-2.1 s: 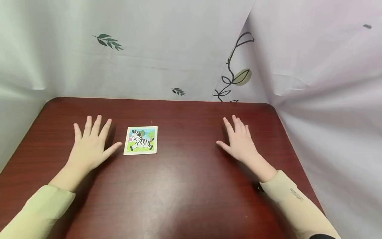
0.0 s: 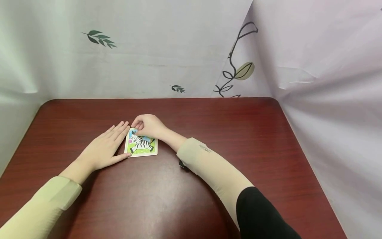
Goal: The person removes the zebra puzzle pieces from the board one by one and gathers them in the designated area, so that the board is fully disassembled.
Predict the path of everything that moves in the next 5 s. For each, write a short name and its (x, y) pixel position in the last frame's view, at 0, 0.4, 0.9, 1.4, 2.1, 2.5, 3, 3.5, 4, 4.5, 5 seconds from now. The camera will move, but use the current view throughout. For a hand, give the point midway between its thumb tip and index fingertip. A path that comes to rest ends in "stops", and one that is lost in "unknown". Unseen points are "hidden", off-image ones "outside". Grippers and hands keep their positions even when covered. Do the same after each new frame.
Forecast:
blue zebra-ear corner puzzle piece: (134, 133) (134, 133) (134, 132) (134, 132) (150, 121) (171, 121) (176, 123) stops
right hand: (129, 132) (128, 134) (129, 134) (128, 131) (145, 117) (166, 117) (172, 119) (173, 119) (160, 118) (141, 127) (139, 131)

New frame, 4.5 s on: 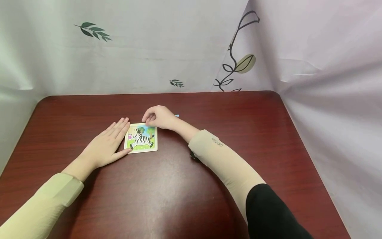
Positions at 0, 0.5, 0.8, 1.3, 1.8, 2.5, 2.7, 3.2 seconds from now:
blue puzzle piece with dark green tree: (142, 129) (142, 129) (142, 129) (142, 129) (142, 129) (141, 129) (140, 128) (153, 119)
right hand: (140, 123) (138, 127) (138, 129) (138, 129) (138, 128) (137, 126) (136, 124) (150, 116)

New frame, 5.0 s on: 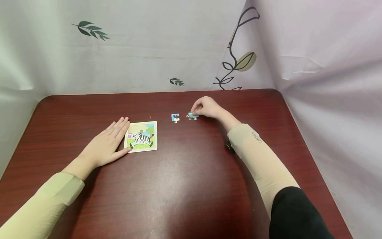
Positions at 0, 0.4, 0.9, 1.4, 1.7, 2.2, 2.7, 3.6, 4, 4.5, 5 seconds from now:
blue and light green corner puzzle piece: (150, 127) (150, 127) (150, 127) (150, 127) (150, 127) (150, 127) (150, 127) (150, 127) (150, 127) (150, 126) (158, 122)
right hand: (190, 113) (190, 113) (190, 113) (178, 111) (163, 115) (148, 124) (144, 128) (144, 128) (144, 126) (144, 123) (153, 119)

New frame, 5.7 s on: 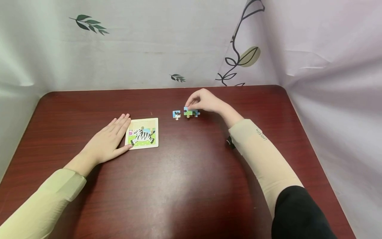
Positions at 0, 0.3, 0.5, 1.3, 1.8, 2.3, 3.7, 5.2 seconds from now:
blue and light green corner puzzle piece: (188, 112) (199, 110) (205, 110) (210, 112) stops
right hand: (184, 108) (195, 106) (201, 106) (207, 108) (207, 109) (207, 108) (148, 123) (128, 133)

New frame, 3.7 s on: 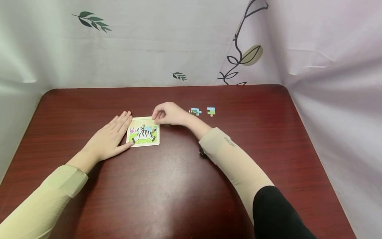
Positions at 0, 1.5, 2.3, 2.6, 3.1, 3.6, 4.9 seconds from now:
right hand: (150, 121) (130, 131) (130, 131) (130, 131) (129, 130) (129, 130) (130, 135)

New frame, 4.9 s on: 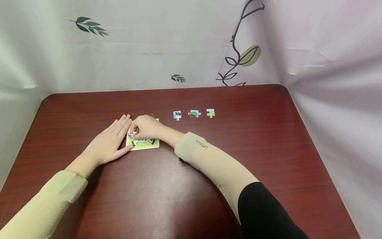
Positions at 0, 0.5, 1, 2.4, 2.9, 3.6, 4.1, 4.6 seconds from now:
pink zebra-muzzle puzzle piece: (133, 134) (133, 134) (133, 134) (136, 120) (160, 121) (177, 127) stops
right hand: (130, 138) (130, 137) (129, 137) (132, 123) (157, 123) (175, 126) (176, 125) (173, 122)

